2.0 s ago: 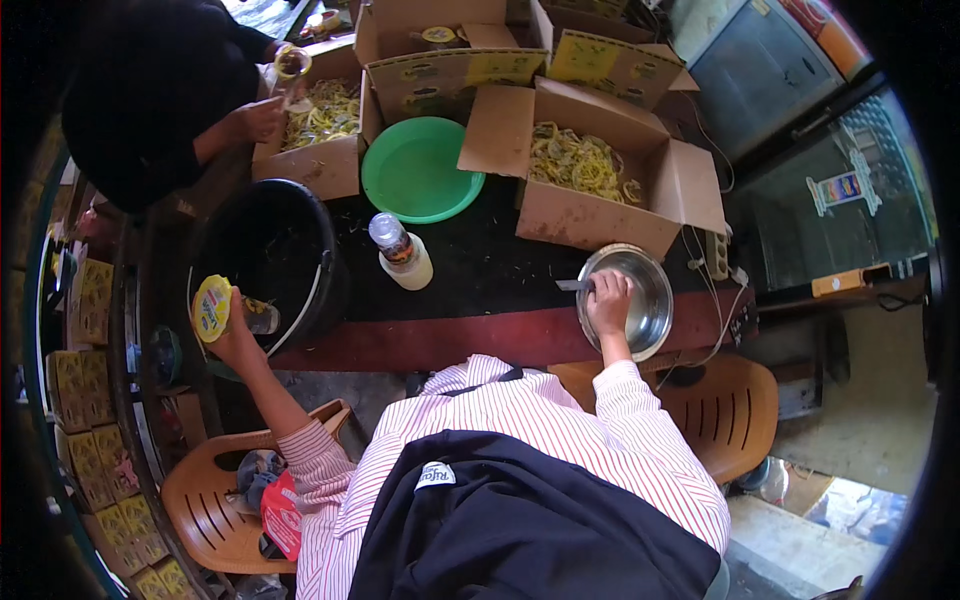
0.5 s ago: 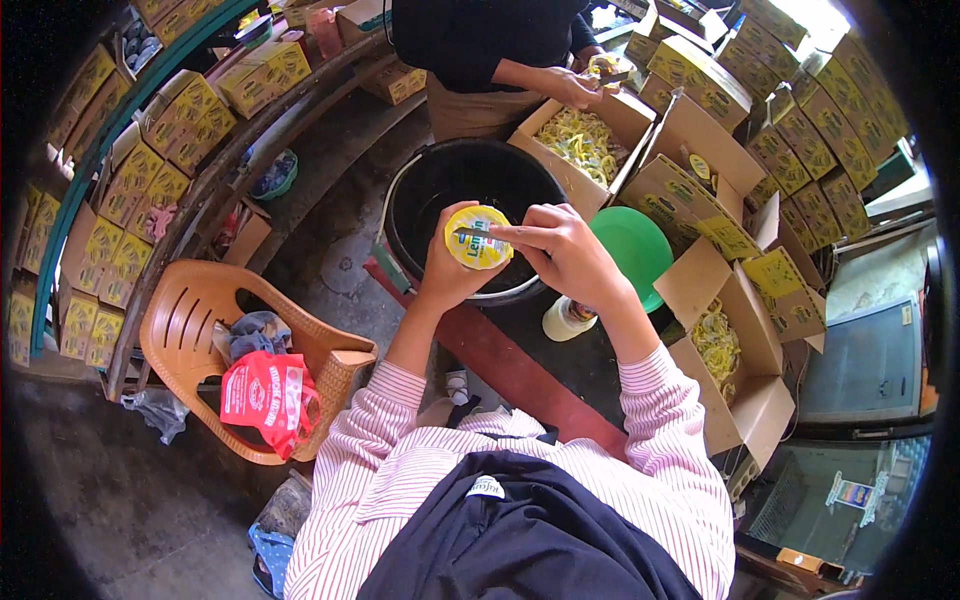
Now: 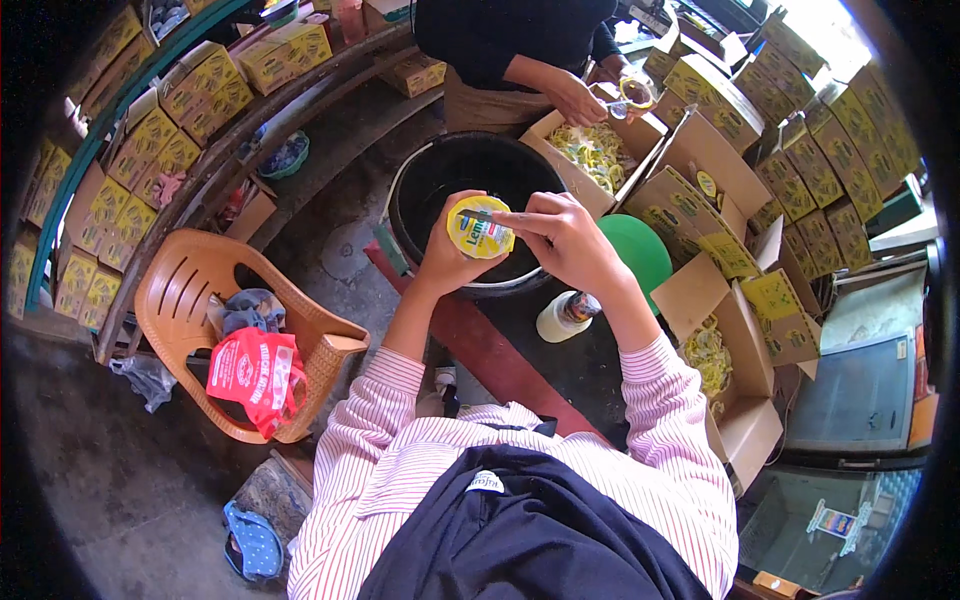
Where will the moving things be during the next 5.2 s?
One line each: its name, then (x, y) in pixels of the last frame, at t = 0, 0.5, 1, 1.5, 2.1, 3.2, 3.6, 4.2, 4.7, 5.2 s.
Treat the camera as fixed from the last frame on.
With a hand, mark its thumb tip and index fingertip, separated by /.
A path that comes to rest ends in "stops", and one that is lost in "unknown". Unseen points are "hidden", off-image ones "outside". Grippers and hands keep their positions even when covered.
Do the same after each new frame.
small knife: (492, 217) (492, 217) (494, 218) (525, 223) (520, 199) (495, 209) (497, 215) (499, 225) (522, 244) (572, 296)
right hand: (524, 234)/(498, 221) (524, 234)/(498, 220) (527, 232)/(496, 220) (561, 230)/(532, 223) (541, 210)/(525, 195) (512, 220)/(490, 205) (516, 226)/(496, 213) (521, 240)/(504, 228) (545, 262)/(528, 247) (580, 311)/(581, 288)

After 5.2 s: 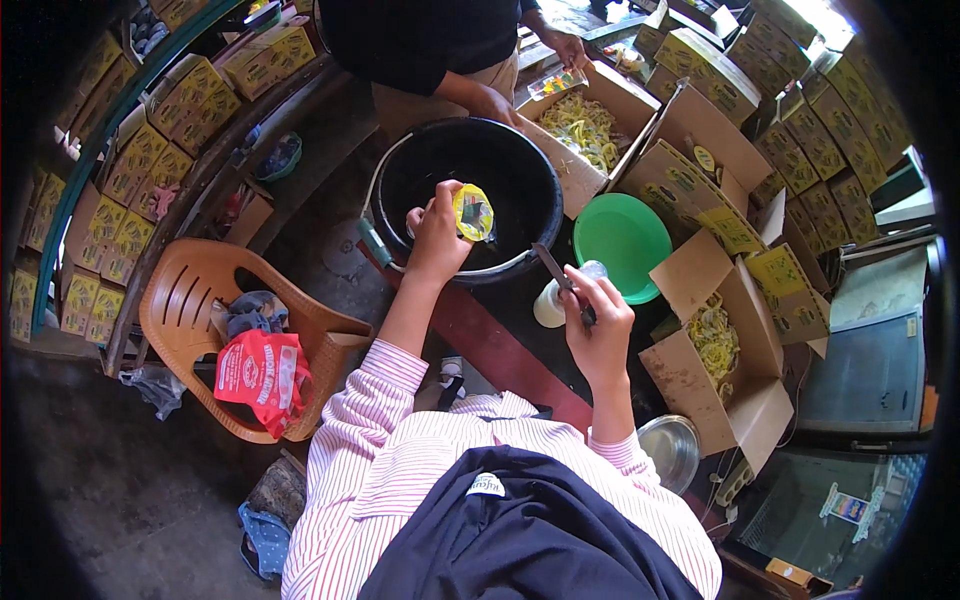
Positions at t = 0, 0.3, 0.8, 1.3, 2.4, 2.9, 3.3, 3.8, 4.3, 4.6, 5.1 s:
clear plastic cup with yellow lid: (463, 214) (460, 219) (459, 219) (442, 214) (452, 191) (420, 198) (405, 217) (415, 220) (419, 232) (448, 209) (467, 163)
small knife: (561, 279) (567, 304) (576, 312) (577, 315) (578, 320) (587, 321) (586, 321) (580, 322) (586, 325) (590, 326) (593, 311)
left hand: (473, 232)/(460, 188) (460, 233)/(467, 194) (464, 231)/(475, 195) (464, 229)/(486, 197) (489, 224)/(492, 222) (449, 215)/(463, 186) (431, 241)/(431, 211) (441, 242)/(432, 208) (446, 251)/(434, 219) (460, 225)/(448, 189) (485, 181)/(460, 146)
right hand: (570, 294)/(569, 271) (574, 322)/(576, 301) (583, 330)/(587, 309) (584, 331)/(586, 311) (584, 334)/(588, 314) (591, 336)/(596, 317) stops

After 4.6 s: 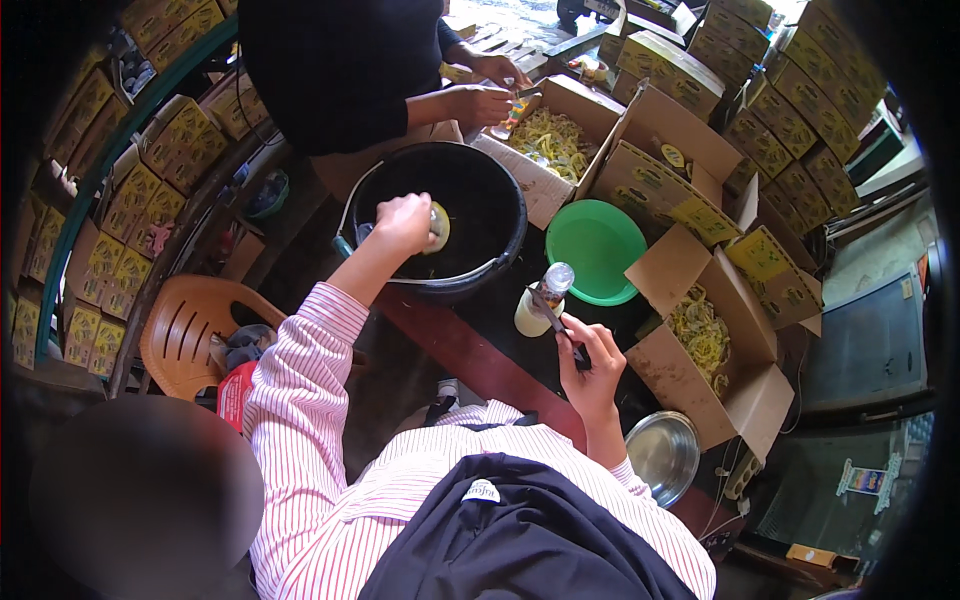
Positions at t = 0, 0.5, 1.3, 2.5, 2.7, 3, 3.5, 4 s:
clear plastic cup with yellow lid: (420, 229) (432, 184) (455, 204) (587, 322) (592, 317) (593, 313) (618, 293) (636, 302)
small knife: (558, 324) (560, 310) (603, 342) (679, 357) (661, 356) (648, 336) (664, 305) (688, 300)
left hand: (432, 244)/(419, 211) (449, 199)/(424, 169) (452, 186)/(450, 169) (594, 362)/(596, 312) (604, 357)/(610, 323) (607, 349)/(596, 295) (630, 326)/(615, 273) (641, 339)/(639, 285)
right hand: (564, 336)/(566, 317) (565, 333)/(574, 310) (592, 358)/(604, 344) (667, 367)/(680, 363) (650, 368)/(663, 362) (638, 350)/(650, 347) (653, 322)/(667, 318) (679, 319)/(690, 314)

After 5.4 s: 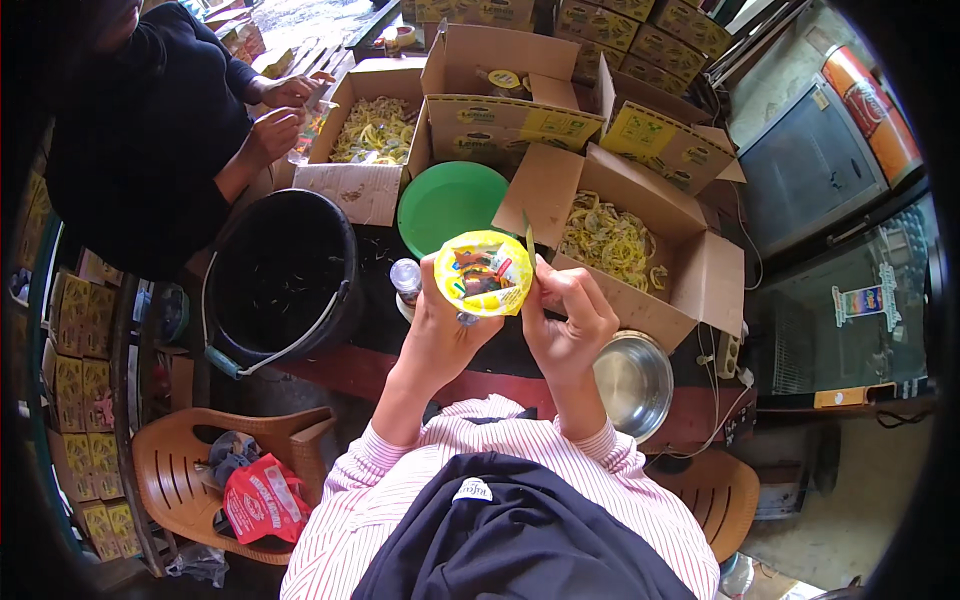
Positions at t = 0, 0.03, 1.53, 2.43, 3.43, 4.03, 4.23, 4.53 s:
clear plastic cup with yellow lid: (482, 276) (482, 276) (489, 292) (502, 311) (502, 272) (500, 276) (497, 274) (506, 285)
small knife: (531, 249) (531, 250) (543, 263) (542, 263) (558, 258) stops
left hand: (503, 308)/(457, 254) (503, 308)/(457, 255) (501, 341)/(502, 291) (519, 353)/(517, 280) (532, 315)/(513, 254) (526, 318)/(529, 283) (525, 314)/(522, 277) (523, 323)/(526, 291)
right hand: (526, 276)/(535, 267) (527, 276)/(535, 266) (543, 289)/(552, 279) (546, 293)/(552, 278) (548, 283)/(560, 279) stops

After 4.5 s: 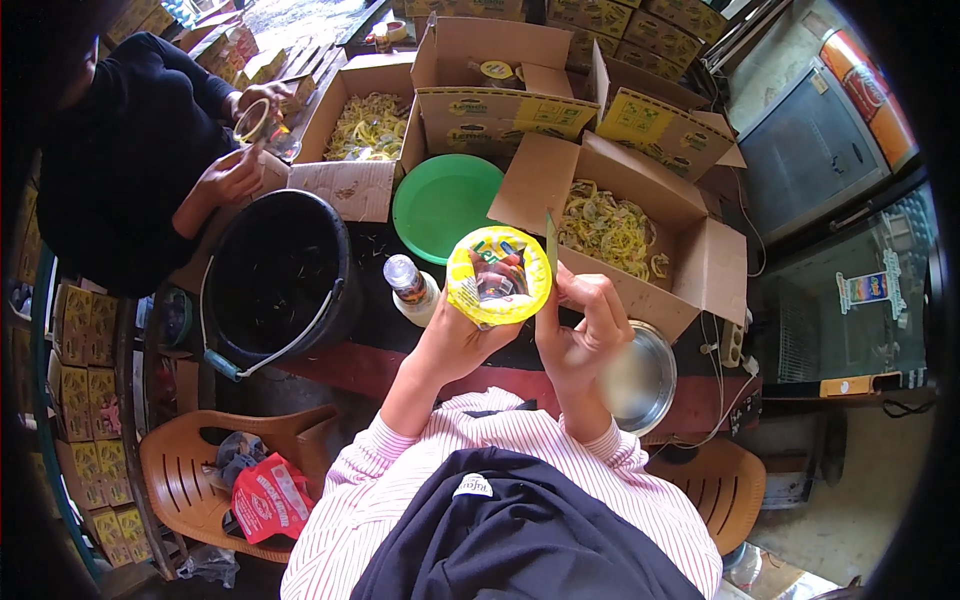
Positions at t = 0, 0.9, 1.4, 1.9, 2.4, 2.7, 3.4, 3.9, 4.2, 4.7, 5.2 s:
small knife: (552, 249) (557, 262) (556, 268) (560, 252) (552, 268) (551, 266) (565, 267) (563, 252) (563, 258) (568, 262) (565, 268)
left hand: (517, 316)/(519, 283) (519, 320)/(502, 254) (521, 312)/(510, 261) (530, 320)/(531, 284) (520, 314)/(490, 235) (520, 310)/(487, 238) (520, 311)/(521, 278) (524, 321)/(520, 289) (526, 323)/(524, 293) stops
right hand: (544, 278)/(554, 271) (549, 287)/(562, 283) (548, 288)/(559, 290) (549, 279)/(561, 280) (547, 290)/(557, 290) (546, 290)/(557, 289) (555, 288)/(568, 287) (555, 281)/(566, 277) (557, 286)/(569, 282) (560, 288)/(572, 284) (561, 293)/(572, 292)

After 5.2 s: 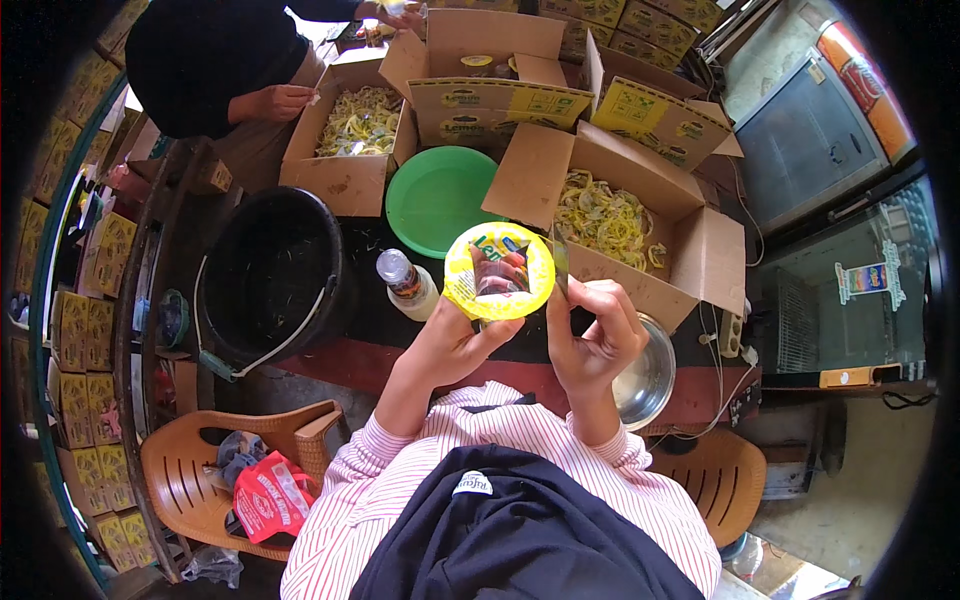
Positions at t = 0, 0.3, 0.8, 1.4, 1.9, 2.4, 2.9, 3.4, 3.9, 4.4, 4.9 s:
clear plastic cup with yellow lid: (499, 273) (507, 281) (496, 275) (505, 283) (506, 285) (511, 302) (505, 312) (524, 334) (519, 320) (513, 328) (510, 329)
small knife: (561, 259) (567, 253) (558, 282) (570, 258) (565, 264) (568, 269) (564, 289) (579, 297) (583, 309) (571, 319) (568, 316)
left hand: (521, 323)/(524, 286) (520, 331)/(518, 280) (511, 326)/(496, 252) (516, 335)/(519, 279) (515, 336)/(516, 276) (518, 351)/(529, 305) (515, 361)/(519, 314) (535, 387)/(535, 316) (533, 365)/(510, 288) (539, 368)/(547, 335) (531, 368)/(539, 333)
right hand: (557, 286)/(568, 284) (559, 282)/(573, 278) (560, 299)/(567, 295) (565, 287)/(578, 286) (558, 292)/(571, 291) (562, 299)/(574, 294) (558, 317)/(571, 313) (571, 324)/(586, 317) (575, 333)/(588, 335) (566, 340)/(577, 341) (561, 329)/(574, 327)

